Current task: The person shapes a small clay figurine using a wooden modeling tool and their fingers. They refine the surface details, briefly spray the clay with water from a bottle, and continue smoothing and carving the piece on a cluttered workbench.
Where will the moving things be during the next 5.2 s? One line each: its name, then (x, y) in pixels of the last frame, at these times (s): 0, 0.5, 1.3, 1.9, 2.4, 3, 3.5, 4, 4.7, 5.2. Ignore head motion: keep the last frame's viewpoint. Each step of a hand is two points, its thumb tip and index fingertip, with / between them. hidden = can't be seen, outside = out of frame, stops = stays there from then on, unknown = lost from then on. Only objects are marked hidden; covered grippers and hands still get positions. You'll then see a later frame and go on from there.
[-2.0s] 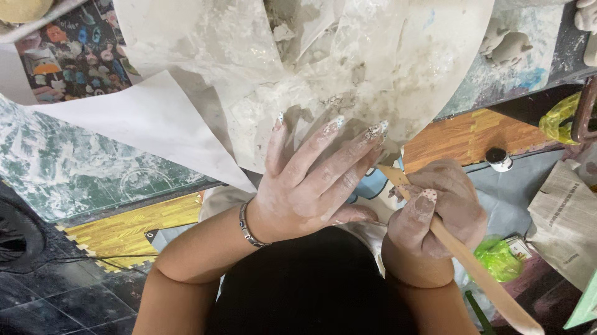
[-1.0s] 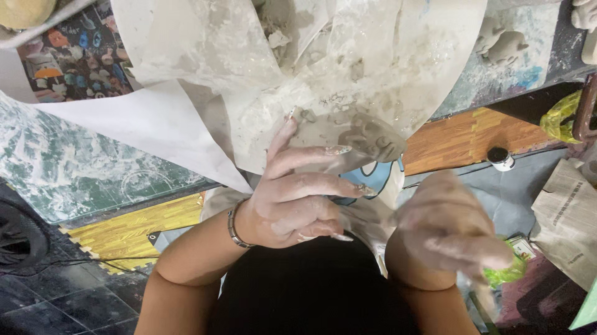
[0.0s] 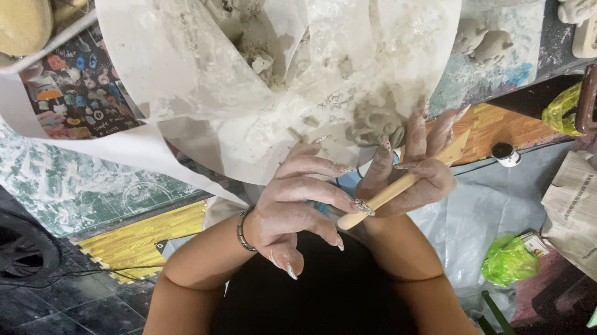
wooden modeling knife: (406, 182) (406, 172) (434, 192) (387, 189) (371, 192) (394, 206) (376, 214) (375, 216) (393, 212) (387, 216)
small clay face figurine: (378, 126) (378, 125) (365, 144) (309, 161) (303, 164) (301, 168) (310, 160) stops
round white turntable board: (278, 67) (278, 69) (283, 68) (303, 71) (300, 75) (300, 75) (300, 75) (300, 75) (306, 73) (278, 81)
left hand: (287, 281)/(333, 239) (288, 281)/(339, 240) (291, 278)/(318, 219) (318, 208)/(298, 126) (312, 205)/(293, 114) (316, 204)/(286, 113) (320, 200)/(287, 113) (319, 200)/(289, 115) (315, 203)/(293, 127) (308, 287)/(299, 185)
right hand: (386, 143)/(406, 134) (387, 140)/(402, 144) (408, 154)/(429, 148) (365, 192)/(386, 149) (327, 186)/(333, 193) (355, 202)/(370, 196) (334, 203)/(366, 206) (338, 212)/(362, 206) (353, 194)/(380, 192) (366, 189)/(394, 174)

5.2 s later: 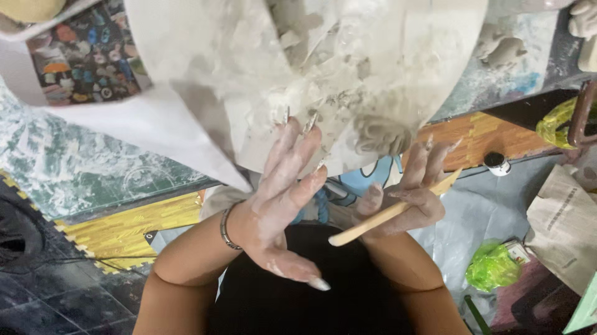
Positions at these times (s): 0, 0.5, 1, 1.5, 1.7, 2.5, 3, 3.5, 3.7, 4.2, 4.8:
wooden modeling knife: (398, 208) (411, 187) (409, 183) (394, 187) (392, 185) (430, 229) (400, 212) (342, 228) (325, 217) (327, 224) (352, 213)
small clay face figurine: (381, 136) (394, 121) (393, 119) (396, 118) (392, 120) (291, 158) (291, 158) (291, 158) (291, 158) (290, 166) (329, 156)
round white turntable board: (306, 65) (294, 50) (294, 50) (294, 50) (294, 50) (316, 69) (324, 64) (305, 79) (304, 83) (304, 83) (302, 88)
left hand: (320, 276)/(319, 171) (296, 269)/(331, 157) (295, 270)/(335, 153) (286, 265)/(333, 155) (286, 264)/(332, 154) (303, 203)/(262, 128) (299, 201)/(259, 121) (206, 254)/(206, 118) (205, 248)/(209, 119) (204, 239)/(210, 112) (264, 211)/(240, 119)
right hand: (378, 181)/(408, 167) (397, 143)/(418, 143) (407, 136)/(408, 143) (385, 156)/(404, 169) (383, 157)/(401, 163) (445, 256)/(395, 199) (367, 222)/(354, 194) (296, 202)/(332, 203) (278, 191)/(328, 202) (285, 192)/(318, 206) (322, 178)/(358, 168)

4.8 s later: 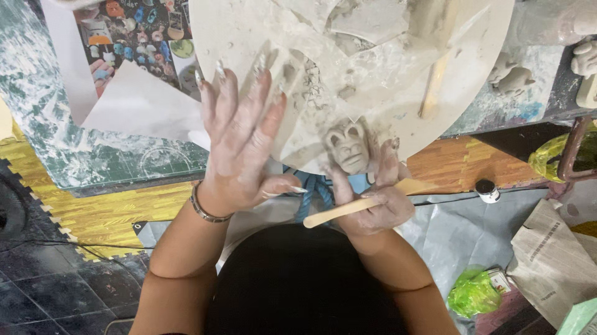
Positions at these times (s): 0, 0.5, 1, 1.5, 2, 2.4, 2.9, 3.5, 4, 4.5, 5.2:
wooden modeling knife: (366, 203) (396, 210) (391, 200) (409, 202) (403, 168) (400, 160) (402, 157) (402, 151) (379, 195) (368, 195) (373, 192)
small clay face figurine: (348, 147) (363, 148) (361, 143) (359, 142) (345, 143) (343, 144) (344, 145) (344, 145) (344, 145) (347, 146) (352, 148)
left hand: (294, 185)/(281, 96) (341, 210)/(340, 157) (340, 206)/(329, 141) (345, 204)/(333, 137) (327, 196)/(314, 124) (323, 196)/(312, 126) (326, 197)/(314, 127) (324, 197)/(312, 125) (315, 201)/(309, 123) (319, 209)/(310, 117) (319, 205)/(305, 113)
right hand: (339, 168)/(375, 161) (366, 181)/(399, 168) (359, 164)/(382, 173) (371, 173)/(392, 170) (345, 169)/(397, 154) (344, 166)/(389, 149) (347, 169)/(393, 142) (349, 172)/(398, 137) (331, 176)/(381, 174) (327, 164)/(370, 157) (342, 167)/(379, 169)

